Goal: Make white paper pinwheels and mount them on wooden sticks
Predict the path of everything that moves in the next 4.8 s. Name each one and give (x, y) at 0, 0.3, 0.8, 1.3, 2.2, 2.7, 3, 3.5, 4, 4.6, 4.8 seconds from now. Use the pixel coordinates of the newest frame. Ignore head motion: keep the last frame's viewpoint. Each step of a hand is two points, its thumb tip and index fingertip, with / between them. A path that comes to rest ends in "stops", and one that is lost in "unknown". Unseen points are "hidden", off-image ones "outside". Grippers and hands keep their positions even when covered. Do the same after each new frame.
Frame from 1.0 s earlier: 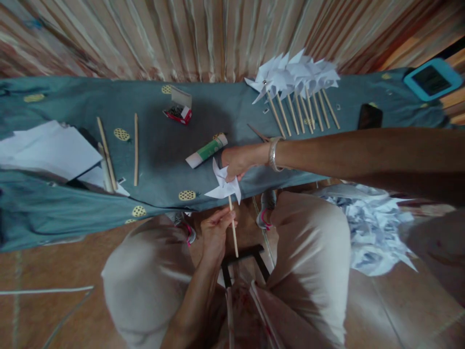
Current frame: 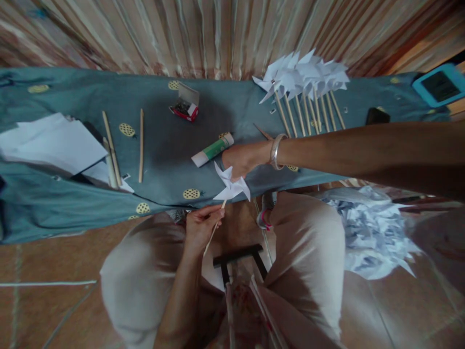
white paper pinwheel on wooden stick: (229, 192) (229, 192) (233, 191) (232, 191) (241, 181) (263, 146) (254, 137) (232, 114) (231, 112) (249, 128) (249, 131)
left hand: (228, 209)/(222, 207) (229, 211)/(224, 208) (247, 211)/(240, 208) (243, 212)/(237, 209) (248, 209)/(239, 205) (269, 172)/(256, 170) (258, 163)/(247, 163) (241, 144)/(230, 143) (237, 143)/(231, 143) (249, 159)/(241, 158) (250, 159)/(243, 160)
right hand: (237, 181)/(241, 178) (237, 180)/(241, 180) (234, 181)/(239, 180) (234, 182)/(237, 182) (247, 156)/(248, 168) (287, 110)/(273, 133) (283, 111)/(271, 133) (237, 164)/(235, 171) (227, 166)/(231, 172) (288, 109)/(287, 107) (278, 113)/(276, 112)

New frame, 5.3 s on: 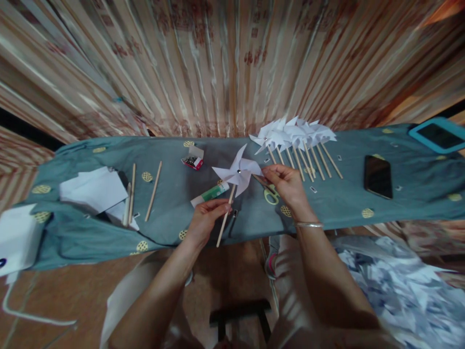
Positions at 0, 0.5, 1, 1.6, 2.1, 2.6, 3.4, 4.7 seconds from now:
white paper pinwheel on wooden stick: (236, 179) (236, 175) (237, 174) (236, 174) (235, 175) (233, 176) (245, 184) (241, 181)
left hand: (235, 206)/(231, 203) (235, 202)/(229, 199) (239, 201)/(231, 196) (237, 200)/(232, 196) (235, 203)/(232, 198) (234, 203)/(230, 197) (243, 211)/(238, 207) (241, 208)/(235, 203)
right hand: (261, 171)/(263, 174) (260, 171)/(261, 177) (257, 176)/(260, 181) (246, 187)/(249, 191) (233, 193)/(239, 196) (228, 196)/(233, 199) (263, 171)/(263, 179) (254, 179)/(254, 188)

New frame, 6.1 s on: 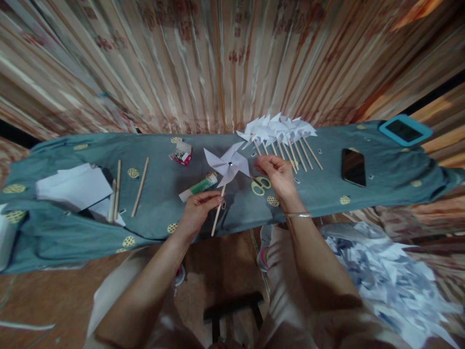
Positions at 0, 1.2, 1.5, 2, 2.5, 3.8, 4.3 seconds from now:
right hand: (256, 157)/(256, 163) (230, 175)/(238, 183) (227, 179)/(234, 183) (221, 184)/(225, 185) (215, 193)/(220, 192) (219, 192)/(227, 195) (227, 187)/(235, 194)

